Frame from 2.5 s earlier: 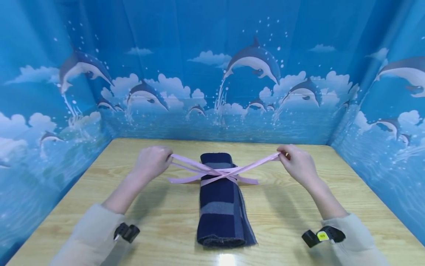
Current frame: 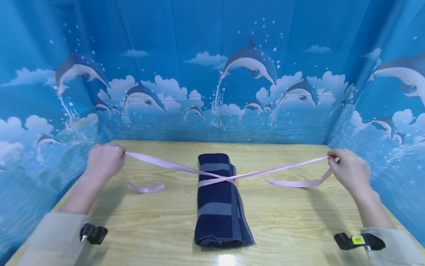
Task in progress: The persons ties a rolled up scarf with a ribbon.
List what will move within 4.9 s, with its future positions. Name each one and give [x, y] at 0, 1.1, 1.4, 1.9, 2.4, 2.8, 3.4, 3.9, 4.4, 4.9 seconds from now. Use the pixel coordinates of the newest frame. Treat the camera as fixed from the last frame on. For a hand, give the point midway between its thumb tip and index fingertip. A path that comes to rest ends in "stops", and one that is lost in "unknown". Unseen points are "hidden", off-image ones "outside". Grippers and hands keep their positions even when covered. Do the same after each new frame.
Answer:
left hand: [117, 157] [104, 172] [106, 174] [112, 175] [119, 179] [122, 181] [127, 185] [151, 170] [174, 171] [187, 178]
right hand: [329, 158] [341, 173] [344, 179] [333, 184] [326, 185] [324, 186] [321, 186] [313, 179] [297, 178] [279, 180]

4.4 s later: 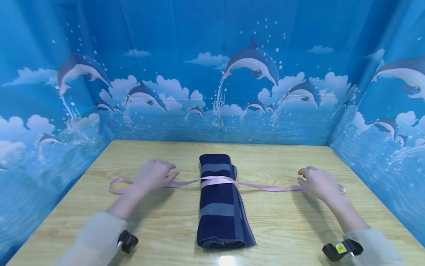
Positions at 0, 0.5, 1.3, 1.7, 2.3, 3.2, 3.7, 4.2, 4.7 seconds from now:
left hand: [175, 171] [188, 179] [190, 185] [181, 182] [177, 181] [173, 179] [175, 172] [181, 159] [182, 150]
right hand: [299, 179] [281, 181] [257, 187] [257, 189] [264, 181] [267, 177] [267, 173] [268, 167] [266, 158]

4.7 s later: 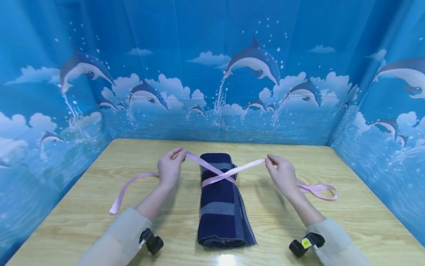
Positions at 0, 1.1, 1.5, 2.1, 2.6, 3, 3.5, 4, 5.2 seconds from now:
left hand: [184, 149] [191, 145] [195, 146] [199, 147] [210, 145] [216, 147] [220, 148] [223, 148] [225, 148]
right hand: [266, 157] [260, 146] [254, 149] [250, 151] [246, 151] [241, 153] [232, 154] [227, 152] [224, 151]

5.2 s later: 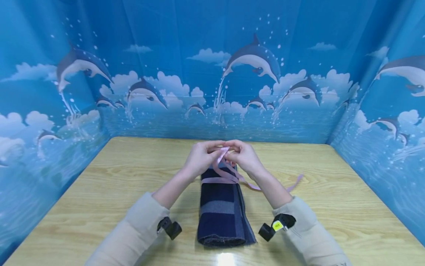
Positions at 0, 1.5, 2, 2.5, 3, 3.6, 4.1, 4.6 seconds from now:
right hand: [223, 150] [224, 151] [224, 155] [227, 164] [226, 162] stops

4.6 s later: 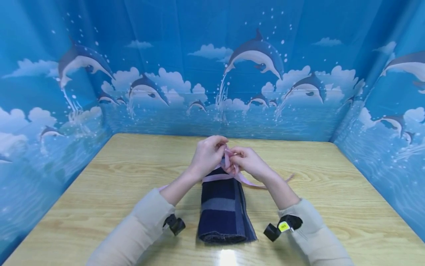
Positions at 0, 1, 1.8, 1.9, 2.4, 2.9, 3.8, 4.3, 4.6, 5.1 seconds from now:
left hand: [226, 143] [223, 145] [222, 150] [222, 151] [222, 152] [220, 152] stops
right hand: [226, 158] [224, 160] [228, 146] [228, 146] [236, 145] [238, 148] [241, 154] [239, 153] [241, 161] [249, 159]

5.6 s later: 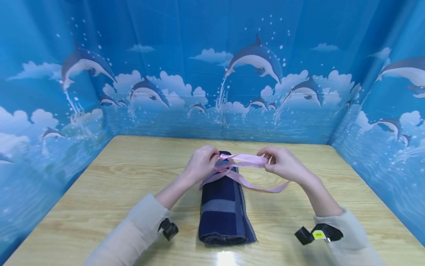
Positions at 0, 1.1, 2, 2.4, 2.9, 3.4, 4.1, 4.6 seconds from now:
left hand: [218, 156] [217, 156] [219, 157] [217, 157] [210, 156] [194, 155] [181, 155] [168, 158]
right hand: [262, 162] [279, 160] [284, 163] [282, 166] [286, 163] [291, 164] [297, 167] [299, 168]

